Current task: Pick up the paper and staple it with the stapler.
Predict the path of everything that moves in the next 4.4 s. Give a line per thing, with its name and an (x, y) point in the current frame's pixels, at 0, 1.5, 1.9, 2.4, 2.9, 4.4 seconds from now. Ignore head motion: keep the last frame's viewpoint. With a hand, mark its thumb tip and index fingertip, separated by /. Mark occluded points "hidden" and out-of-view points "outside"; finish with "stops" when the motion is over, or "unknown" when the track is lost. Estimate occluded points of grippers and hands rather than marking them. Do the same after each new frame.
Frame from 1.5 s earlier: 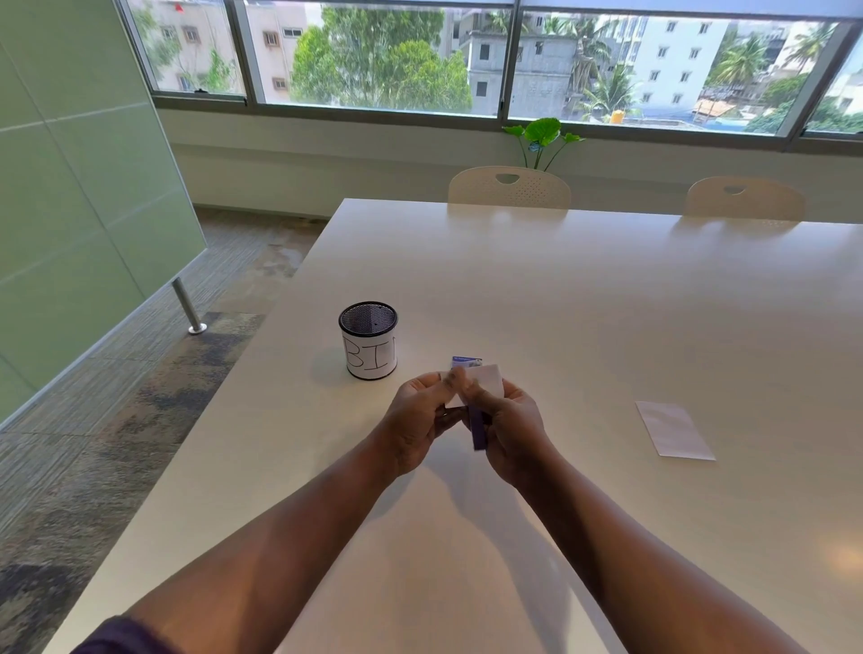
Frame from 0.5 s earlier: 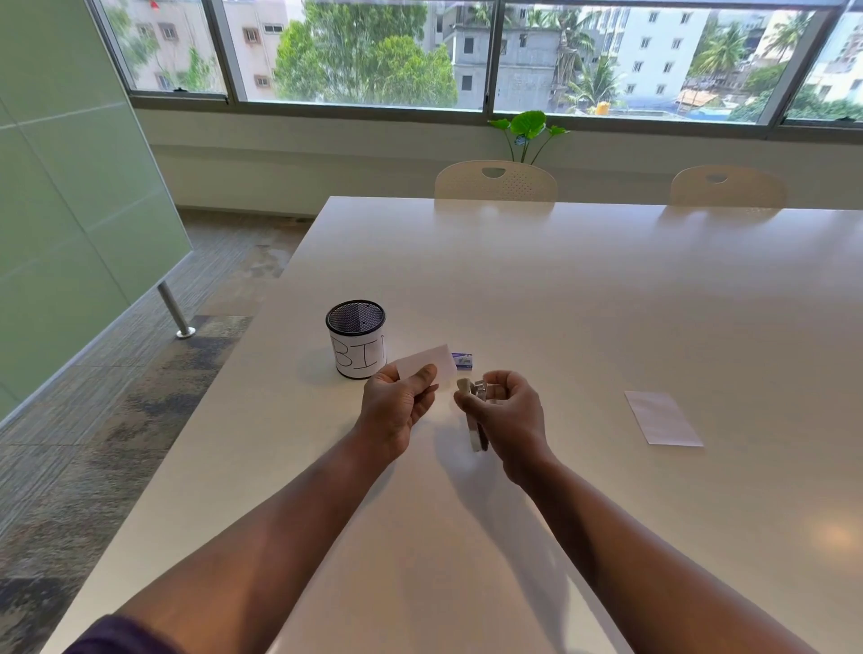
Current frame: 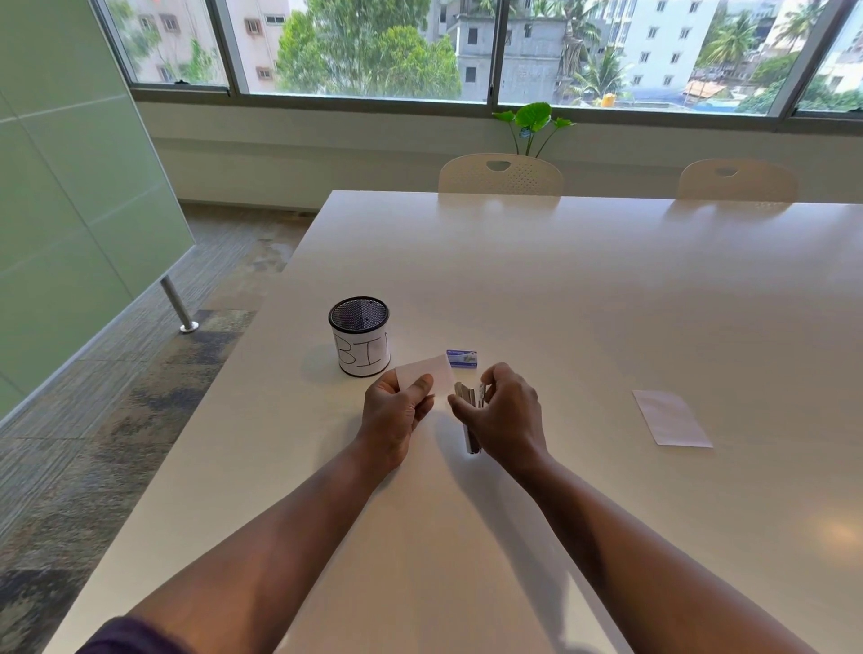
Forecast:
small folded white paper: (425, 375) (462, 348) (463, 350) (456, 354) (462, 356) (457, 364)
left hand: (427, 380)/(423, 374) (442, 365)/(455, 338) (449, 348)/(454, 339) (451, 342)/(449, 342) (459, 353)/(453, 345) (451, 349)/(445, 350)
right hand: (453, 396)/(484, 391) (487, 348)/(485, 341) (481, 348)/(477, 340) (478, 353)/(474, 342) (478, 355)/(474, 344) (475, 362)/(471, 351)

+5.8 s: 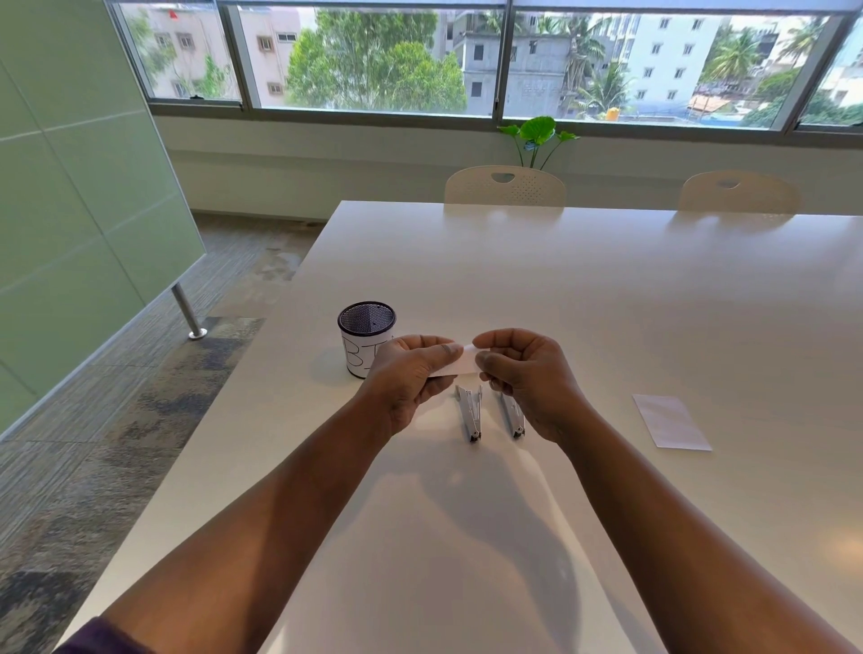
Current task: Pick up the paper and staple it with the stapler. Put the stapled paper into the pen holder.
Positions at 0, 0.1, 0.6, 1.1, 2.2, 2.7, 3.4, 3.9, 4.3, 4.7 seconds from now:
small folded white paper: (460, 360) (456, 360) (459, 357) (453, 338) (364, 328) stops
cream and metal stapler: (514, 414) (514, 414) (514, 414) (514, 414) (514, 414) (513, 400) (528, 381) (530, 388) (517, 407) (522, 423)
left hand: (455, 347)/(450, 347) (453, 341)/(446, 346) (451, 371)/(452, 344) (414, 390)/(425, 360) (392, 406)/(406, 403) (453, 392)/(468, 378) (505, 357)/(517, 384) (502, 360)/(512, 376) (495, 363)/(503, 360) (501, 375)/(513, 374)
right hand: (477, 359)/(475, 347) (475, 359)/(474, 347) (480, 359)/(478, 343) (477, 339)/(482, 313) (449, 328)/(442, 324) (499, 406)/(520, 390) (517, 379)/(516, 388) (543, 373)/(552, 393) (534, 410)/(535, 412) (522, 449)/(531, 397)

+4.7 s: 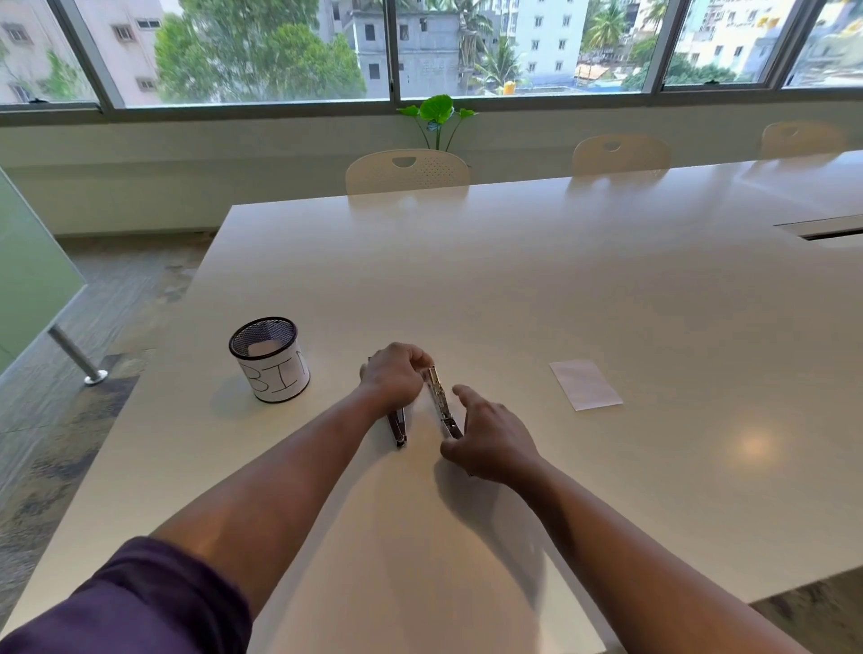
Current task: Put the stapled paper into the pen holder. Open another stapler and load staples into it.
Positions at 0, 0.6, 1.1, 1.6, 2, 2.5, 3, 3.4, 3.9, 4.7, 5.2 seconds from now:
cream and metal stapler: (446, 415) (438, 436) stops
left hand: (420, 369)/(432, 366) (417, 382)/(436, 374) (424, 395)/(434, 379) (425, 394)/(433, 375) (422, 387)/(432, 365) (374, 357)/(369, 344) (394, 366)/(383, 350) stops
right hand: (448, 442)/(453, 386) (429, 423)/(422, 367) (427, 423)/(421, 378) (432, 423)/(434, 399) (432, 406)/(437, 390) (436, 357)/(432, 356) (410, 364)/(406, 347) (399, 366)/(398, 351) (400, 358)/(397, 348) (401, 356)/(409, 364) (404, 371)/(411, 370)

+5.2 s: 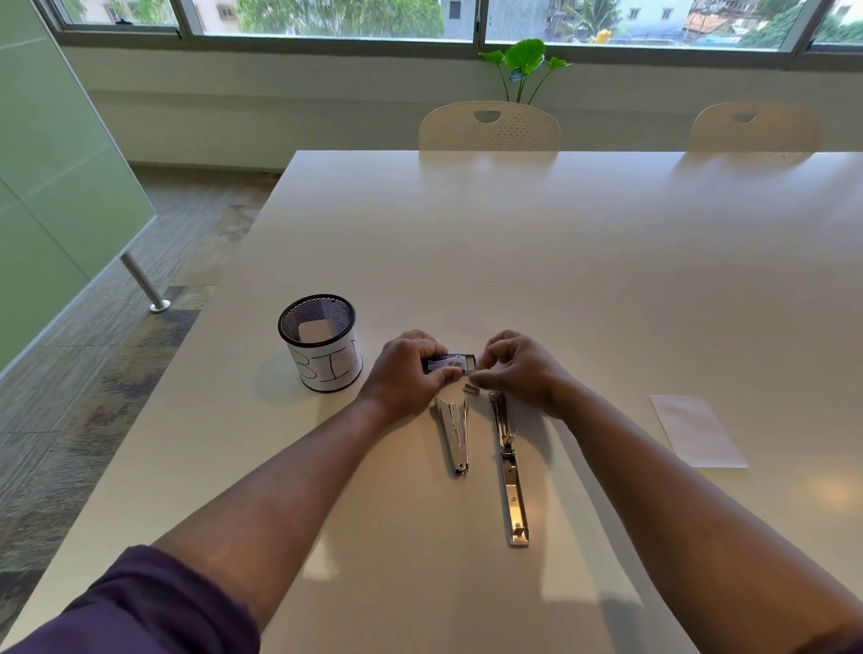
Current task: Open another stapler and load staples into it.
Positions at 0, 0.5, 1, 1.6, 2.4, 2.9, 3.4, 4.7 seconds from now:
short strip of staples: (471, 390) (471, 390) (471, 390) (471, 390) (496, 365) (517, 393) (505, 419) hidden
left hand: (459, 372)/(447, 356) (459, 372)/(448, 356) (460, 374)/(451, 357) (461, 372)/(449, 358) (489, 367)/(495, 355) (509, 398)/(512, 391) (501, 410)/(513, 413) (506, 429)/(506, 407)
right hand: (471, 378)/(479, 379) (470, 356)/(473, 352) (467, 359)/(469, 354) (473, 377)/(475, 363) (495, 375)/(502, 370) (523, 404)/(525, 403) (501, 456)/(510, 445) (500, 457)/(513, 450)

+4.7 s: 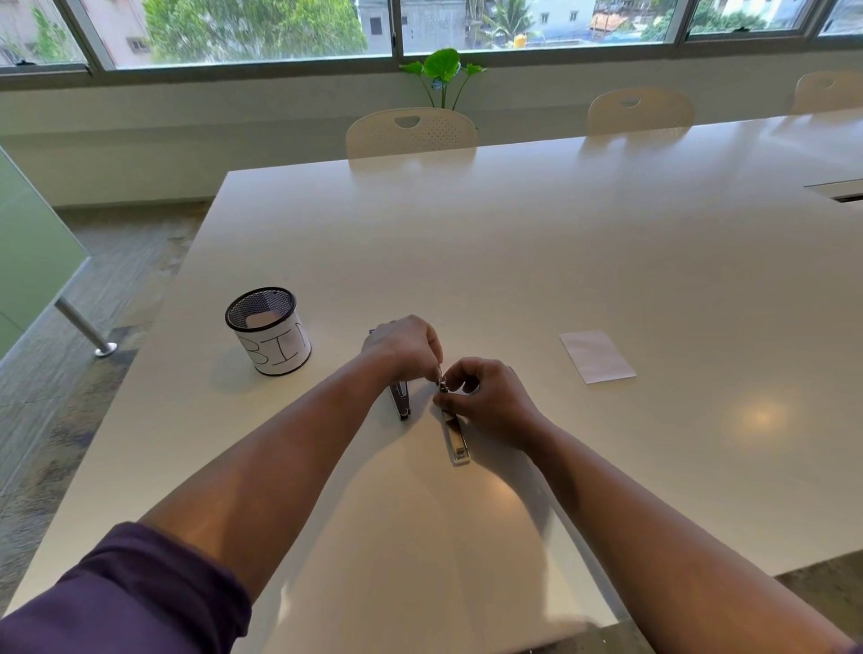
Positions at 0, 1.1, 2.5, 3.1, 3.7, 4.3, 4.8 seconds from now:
cream and metal stapler: (450, 417) (445, 415) (441, 417) (449, 404) (446, 348) (424, 345) (425, 324)
left hand: (440, 377)/(438, 359) (435, 371)/(437, 360) (425, 360)/(425, 356) (413, 347)/(420, 353) (439, 322)/(422, 309) (416, 327)/(403, 310) (428, 328)/(421, 308)
right hand: (437, 399)/(445, 391) (434, 381)/(437, 383) (431, 373)/(428, 369) (434, 399)/(461, 403) (439, 350)/(467, 365) (461, 322)/(445, 335) (426, 335)/(438, 339)

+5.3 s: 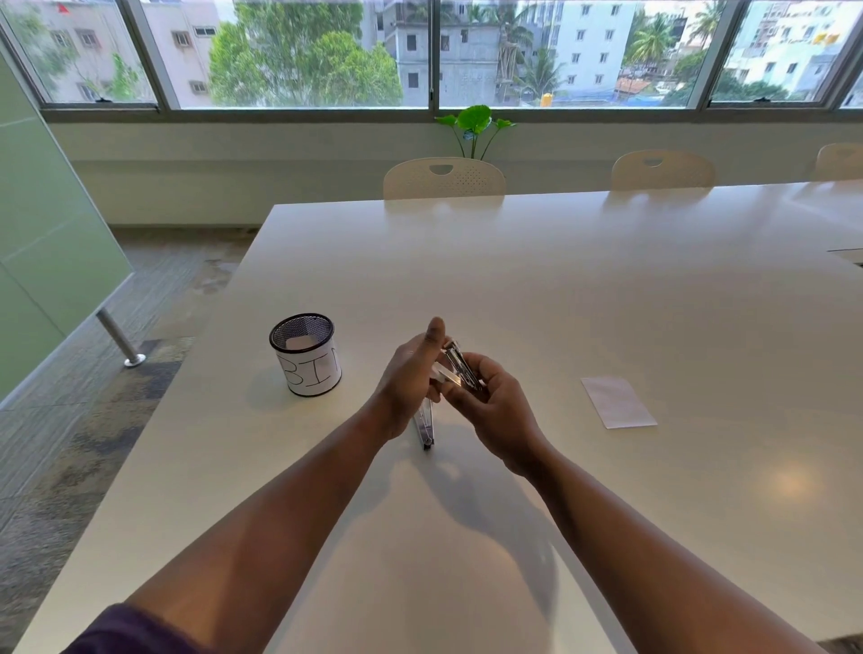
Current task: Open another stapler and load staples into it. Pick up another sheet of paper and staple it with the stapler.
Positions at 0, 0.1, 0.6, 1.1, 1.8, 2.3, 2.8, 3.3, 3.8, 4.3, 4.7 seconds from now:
cream and metal stapler: (461, 369) (460, 372) (454, 394) (476, 393) (657, 399) (651, 409) (629, 379) (532, 342) (486, 340) stops
white sheet of paper: (618, 402) (618, 402) (618, 402) (618, 402) (623, 400) (628, 405) (574, 361) (483, 352) (433, 348) (429, 352) (433, 340)
left hand: (440, 319)/(457, 352) (445, 323)/(453, 358) (442, 346)/(432, 379) (462, 337)/(472, 368) (614, 409)/(594, 376) (619, 420)/(614, 400) (562, 352)/(561, 350) (467, 328)/(471, 340) (416, 356)/(425, 345) (414, 349)/(400, 332) (410, 344)/(391, 330)
right hand: (444, 384)/(446, 365) (441, 386)/(444, 377) (438, 394)/(454, 404) (474, 407)/(480, 400) (640, 414)/(650, 406) (635, 421)/(642, 417) (602, 376)/(596, 369) (494, 352)/(494, 337) (456, 352)/(456, 343) (459, 357)/(455, 351) (462, 361)/(451, 348)

